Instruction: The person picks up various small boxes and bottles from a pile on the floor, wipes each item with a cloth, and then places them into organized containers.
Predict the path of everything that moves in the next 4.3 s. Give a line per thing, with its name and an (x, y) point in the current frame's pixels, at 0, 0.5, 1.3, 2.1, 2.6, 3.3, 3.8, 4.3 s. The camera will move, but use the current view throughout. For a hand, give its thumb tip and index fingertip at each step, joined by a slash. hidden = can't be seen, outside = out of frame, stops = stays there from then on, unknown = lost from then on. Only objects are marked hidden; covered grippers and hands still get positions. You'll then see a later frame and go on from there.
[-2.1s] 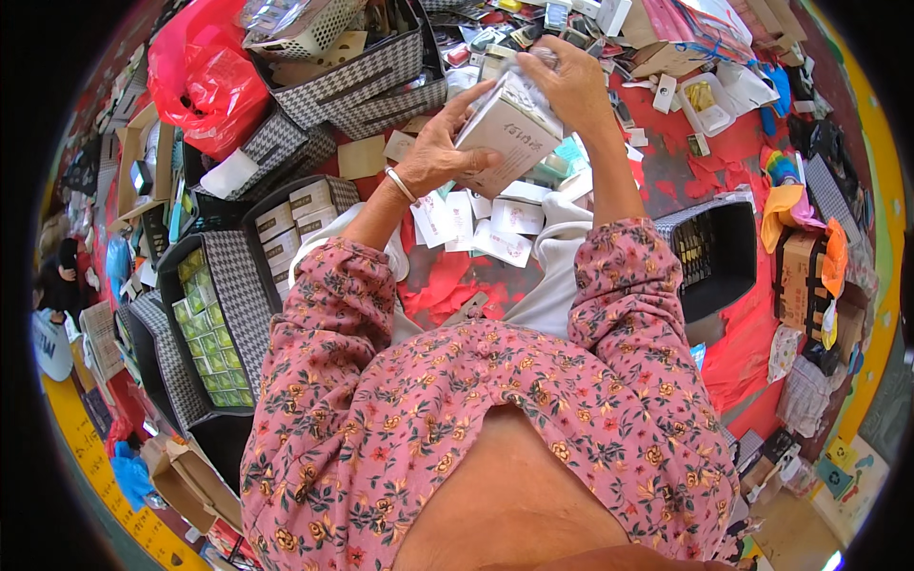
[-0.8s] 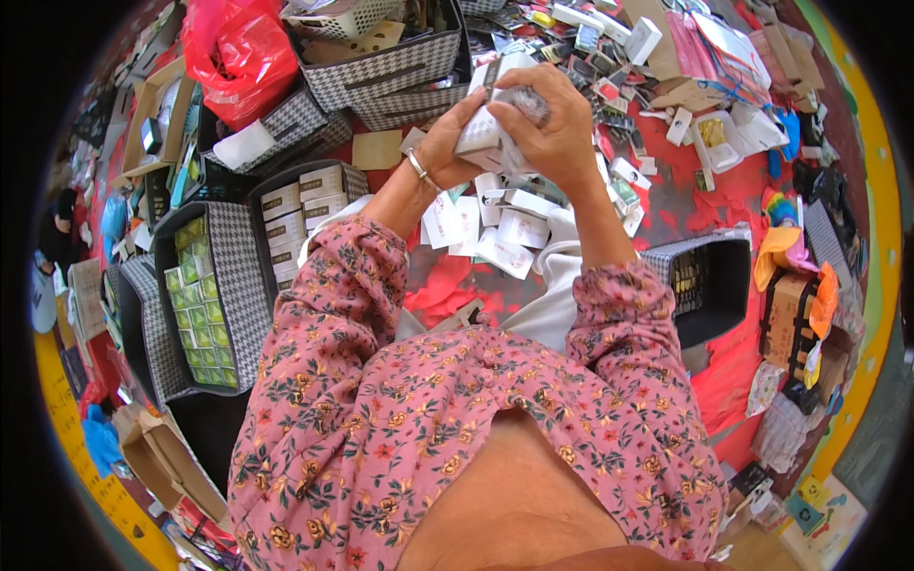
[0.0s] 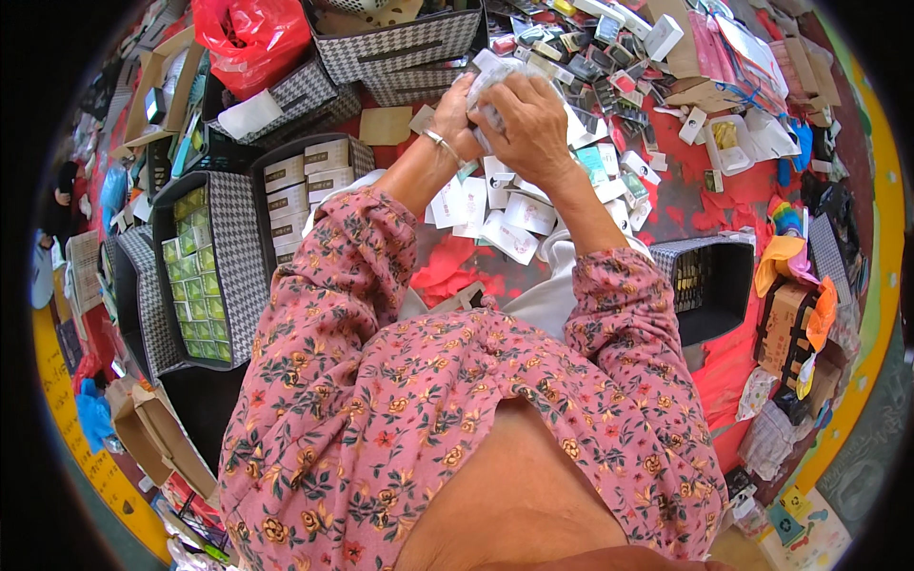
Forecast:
white carton with dark label stripe: (488, 79) (493, 58) (536, 94) (520, 79) (523, 83) (520, 82) (497, 60) (250, 170)
grey wiping cloth: (496, 94) (578, 106) (589, 128) (613, 96) (604, 103) (596, 102) (570, 138) (581, 115)
left hand: (472, 72)/(513, 76) (484, 50)/(469, 36) (523, 80)/(526, 67) (484, 60)/(526, 66) (479, 65)/(530, 69) (500, 61)/(533, 73) (467, 42)/(509, 48) (183, 180)/(209, 139)
right hand: (480, 113)/(490, 103) (588, 65)/(579, 78) (594, 75)/(581, 95) (660, 64)/(653, 64) (627, 66)/(615, 76) (614, 54)/(602, 54) (569, 80)/(560, 91) (589, 67)/(579, 76)

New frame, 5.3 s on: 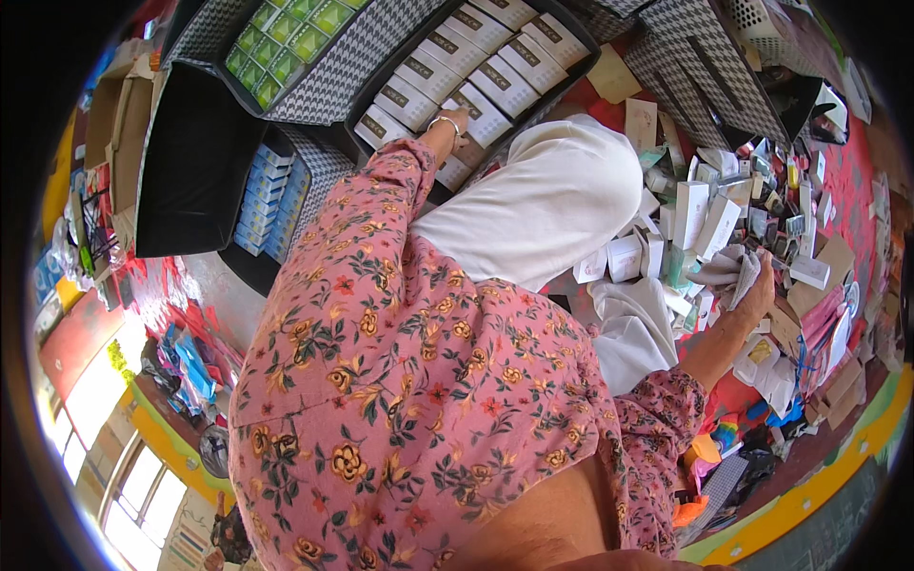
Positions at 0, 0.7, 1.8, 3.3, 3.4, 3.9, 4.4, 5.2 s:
grey wiping cloth: (731, 271) (727, 250) (771, 344) (651, 322) (653, 324) (717, 328) (732, 270) (685, 234)
green and white carton: hidden hidden (723, 341) (671, 302) (674, 307) (754, 311) (784, 206) (747, 189)
left hand: (469, 105)/(456, 115) (473, 109)/(477, 117) (739, 185)/(727, 182) (744, 233)/(723, 236) (745, 233)/(725, 237) (741, 244)/(731, 225) (790, 210)/(779, 199) (760, 173)/(760, 182)
right hand: (767, 255)/(757, 252) (761, 244)/(753, 233) (797, 364)/(796, 354) (668, 316)/(681, 323) (673, 320)/(682, 326) (741, 325)/(757, 319) (768, 244)/(785, 232) (718, 200)/(744, 190)

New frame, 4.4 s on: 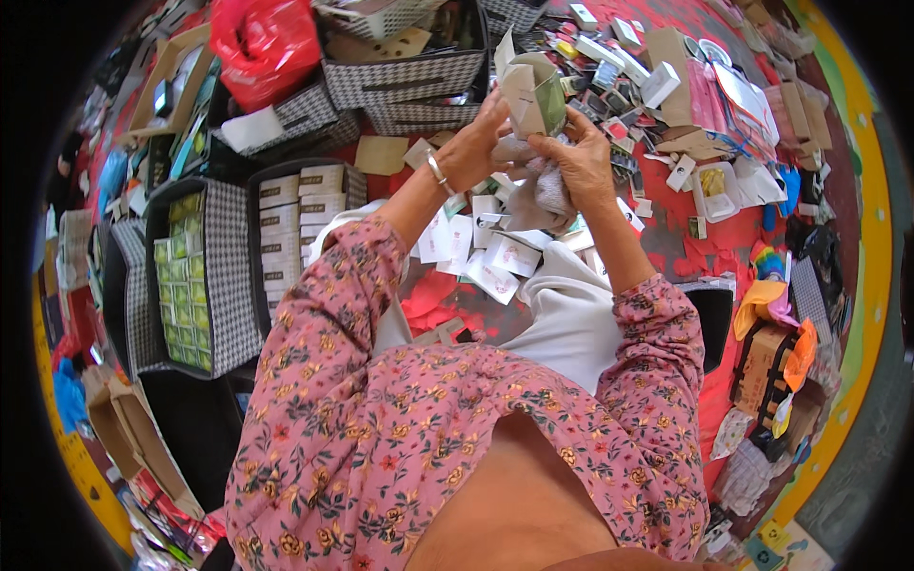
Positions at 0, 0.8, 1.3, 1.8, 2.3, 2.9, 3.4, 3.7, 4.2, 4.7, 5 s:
grey wiping cloth: (543, 193) (493, 212) (448, 264) (461, 151) (485, 177) (491, 228) (497, 232) (504, 217) (507, 173) (429, 173) (479, 48)
green and white carton: (531, 94) (482, 131) (398, 189) (353, 187) (425, 176) (456, 189) (467, 183) (484, 156) (516, 111) (391, 74) (318, 85)
left hand: (508, 103)/(519, 97) (466, 114)/(486, 113) (385, 194)/(418, 195) (325, 191)/(367, 165) (409, 191)/(425, 172) (421, 184)/(417, 164) (438, 179)/(442, 165) (391, 181)/(387, 163) (200, 304)/(224, 255) (391, 113)/(381, 79) (312, 114)/(332, 89)
right hand: (538, 140)/(547, 110) (476, 166)/(488, 132) (417, 218)/(413, 187) (511, 101)/(481, 104) (498, 136)/(478, 121) (474, 216)/(457, 177) (471, 217)/(449, 177) (484, 181)/(478, 154) (528, 117)/(514, 110) (395, 117)/(394, 87) (537, 26)/(514, 11)

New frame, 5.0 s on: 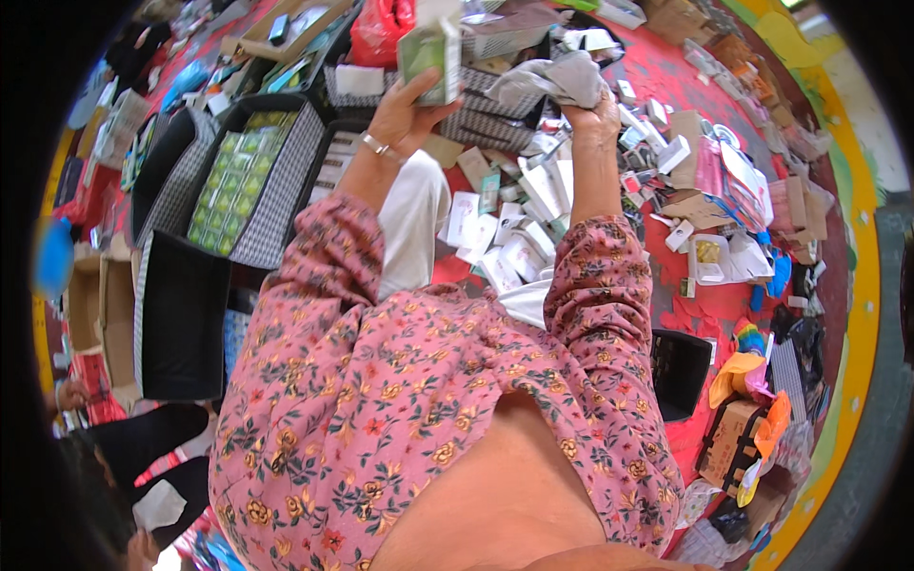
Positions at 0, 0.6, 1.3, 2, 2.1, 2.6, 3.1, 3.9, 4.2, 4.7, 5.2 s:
grey wiping cloth: (550, 81) (600, 40) (506, 15) (526, 55) (551, 43) (517, 77) (572, 105) (575, 105) (579, 120) (615, 149) (602, 135)
green and white carton: (430, 60) (431, 87) (402, 5) outside (476, 1) (479, 18) (544, 93) (568, 88) (566, 98) (575, 113) (562, 121)
left hand: (429, 73)/(444, 66) (422, 102)/(440, 85) (389, 19)/(414, 3) outside (436, 2)/outside (479, 32)/(494, 29) (534, 81)/(558, 89) (551, 91)/(559, 91) (564, 105)/(572, 105) (549, 81)/(572, 86) (541, 85)/(575, 106)
right hand: (597, 77)/(584, 61) (673, 19)/outside outside (525, 16)/(522, 6) (552, 17)/(551, 11) (524, 78)/(532, 66) (577, 111)/(584, 102) (560, 114)/(573, 104) (554, 119)/(564, 113) (619, 135)/(625, 115) (584, 126)/(588, 108)

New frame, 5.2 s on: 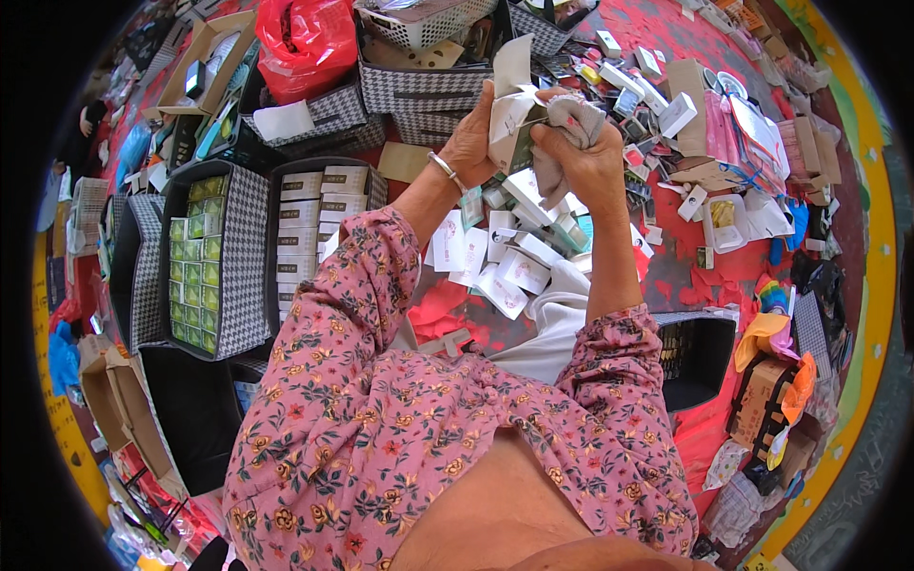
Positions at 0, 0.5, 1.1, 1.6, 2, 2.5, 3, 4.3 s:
grey wiping cloth: (566, 140) (549, 155) (570, 152) (544, 150) (530, 152) (568, 157) (542, 183) (527, 177)
green and white carton: (514, 126) (497, 134) (531, 118) (510, 125) (507, 128) (516, 149) (509, 151) (505, 145)
left hand: (479, 82)/(534, 95) (464, 80)/(518, 94) (475, 92)/(526, 97) (499, 111)/(530, 103) (497, 106)/(524, 111) (507, 119)/(529, 129) (496, 107)/(526, 137) (497, 105)/(514, 133)
right hand: (540, 132)/(543, 104) (524, 145)/(529, 110) (565, 126)/(575, 123) (535, 138)/(530, 103) (511, 138)/(521, 108) (558, 124)/(561, 111) (537, 130)/(530, 121) (532, 129)/(541, 118)

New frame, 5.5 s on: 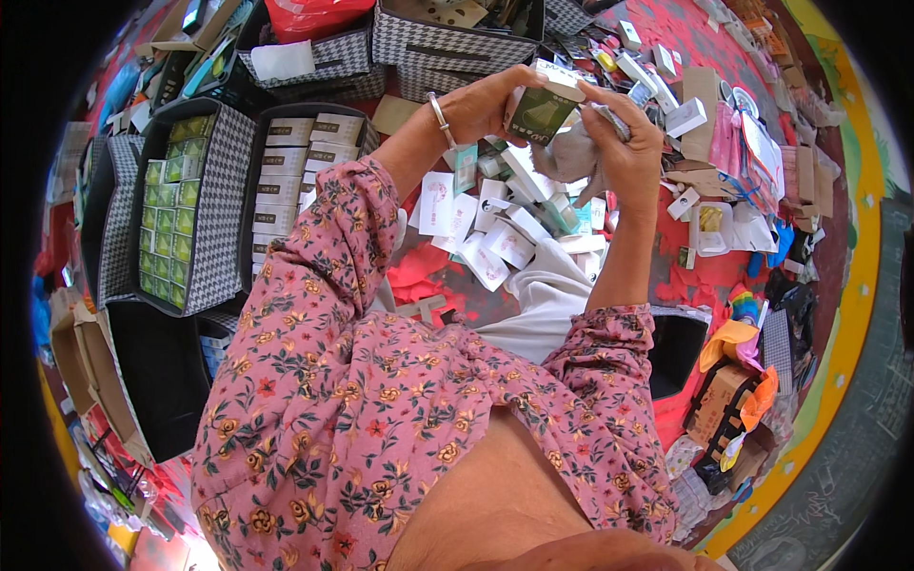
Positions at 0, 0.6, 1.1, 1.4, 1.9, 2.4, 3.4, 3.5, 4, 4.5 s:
grey wiping cloth: (578, 150) (567, 143) (568, 144) (574, 145) (568, 149) (560, 148) (556, 166) (553, 167) (559, 198) (560, 182)
green and white carton: (544, 108) (541, 113) (537, 108) (541, 110) (542, 107) (543, 99) (545, 112) (545, 113) (550, 123) (564, 109)
left hand: (539, 73)/(555, 94) (538, 83)/(552, 105) (542, 72)/(558, 94) (542, 71)/(559, 92) (550, 82)/(559, 96) (563, 91)/(560, 91) (553, 141)/(555, 71) (554, 142)/(557, 72) (554, 165)/(577, 64) (569, 130)/(549, 58)
right hand: (585, 112)/(586, 88) (575, 113)/(578, 97) (573, 108)/(574, 86) (586, 103)/(588, 93) (572, 103)/(576, 101) (574, 107)/(582, 101) (562, 111)/(568, 101) (564, 113)/(568, 99) (559, 149)/(562, 97) (587, 114)/(579, 105)

